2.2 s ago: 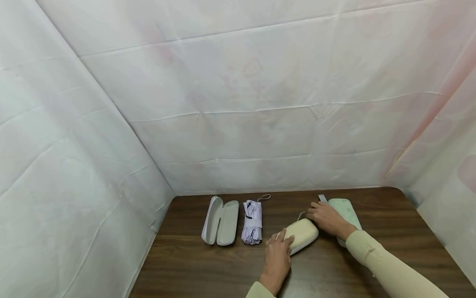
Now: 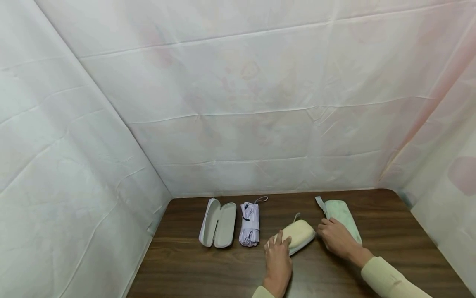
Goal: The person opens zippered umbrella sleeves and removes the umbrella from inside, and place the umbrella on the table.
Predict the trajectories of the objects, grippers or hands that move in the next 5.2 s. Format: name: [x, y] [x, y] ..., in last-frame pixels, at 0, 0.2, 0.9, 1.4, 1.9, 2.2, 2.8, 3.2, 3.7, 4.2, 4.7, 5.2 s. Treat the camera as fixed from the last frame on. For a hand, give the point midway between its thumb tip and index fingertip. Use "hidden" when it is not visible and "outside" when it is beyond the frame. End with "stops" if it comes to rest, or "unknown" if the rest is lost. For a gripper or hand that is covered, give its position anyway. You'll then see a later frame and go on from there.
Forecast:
right hand: [322, 236] [322, 237] [320, 243] [319, 246] [304, 256] [302, 256] [305, 255] [306, 255] [306, 255] [307, 256] [306, 258] [304, 262]

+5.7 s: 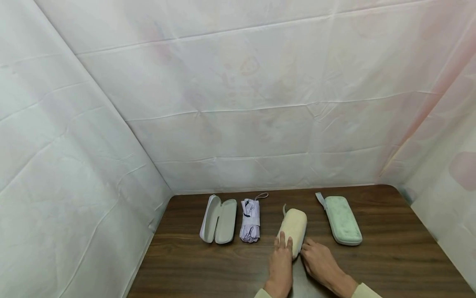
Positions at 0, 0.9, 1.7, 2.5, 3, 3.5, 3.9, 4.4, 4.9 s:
left hand: [292, 250] [291, 247] [293, 247] [301, 250] [303, 248] [304, 248] [304, 248] [306, 249] [308, 247]
right hand: [304, 259] [304, 264] [302, 267] [318, 262] [315, 265] [309, 268] [310, 270] [324, 267] [325, 268]

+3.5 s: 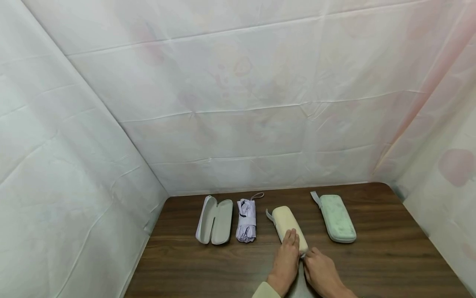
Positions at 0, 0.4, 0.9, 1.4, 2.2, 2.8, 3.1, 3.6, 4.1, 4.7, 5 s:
right hand: [305, 266] [305, 268] [319, 265] [321, 265] [315, 268] [310, 268] [310, 268] [320, 268] [324, 262] [325, 260] [324, 264]

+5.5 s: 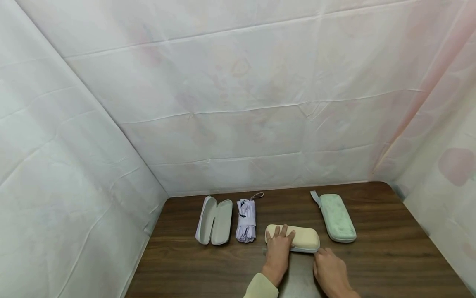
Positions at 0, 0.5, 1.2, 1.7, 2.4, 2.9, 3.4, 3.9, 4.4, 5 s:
right hand: [317, 265] [314, 266] [310, 265] [304, 265] [299, 263] [304, 262] [307, 260] [303, 261] [300, 262] [298, 262]

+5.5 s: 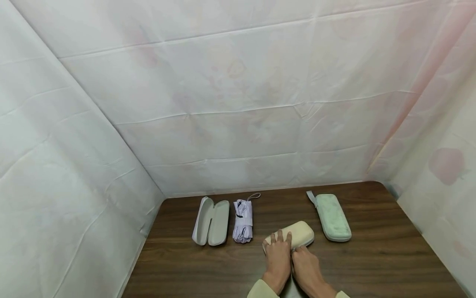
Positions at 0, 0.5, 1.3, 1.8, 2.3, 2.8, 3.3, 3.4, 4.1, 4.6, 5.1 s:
right hand: [294, 262] [296, 260] [291, 266] [297, 249] [300, 239] [302, 242] [304, 245] [304, 246] [303, 250] [302, 252] [300, 256]

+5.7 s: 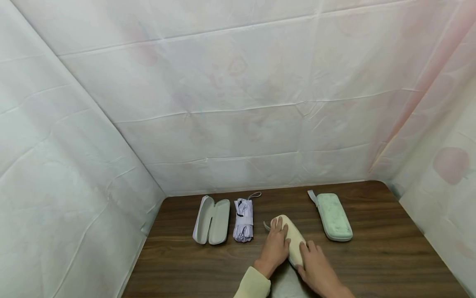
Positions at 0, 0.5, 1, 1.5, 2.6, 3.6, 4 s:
left hand: [288, 234] [289, 233] [290, 234] [289, 235] [300, 255] [291, 244] [284, 241]
right hand: [298, 259] [295, 260] [290, 261] [287, 262] [303, 253] [303, 248] [299, 239]

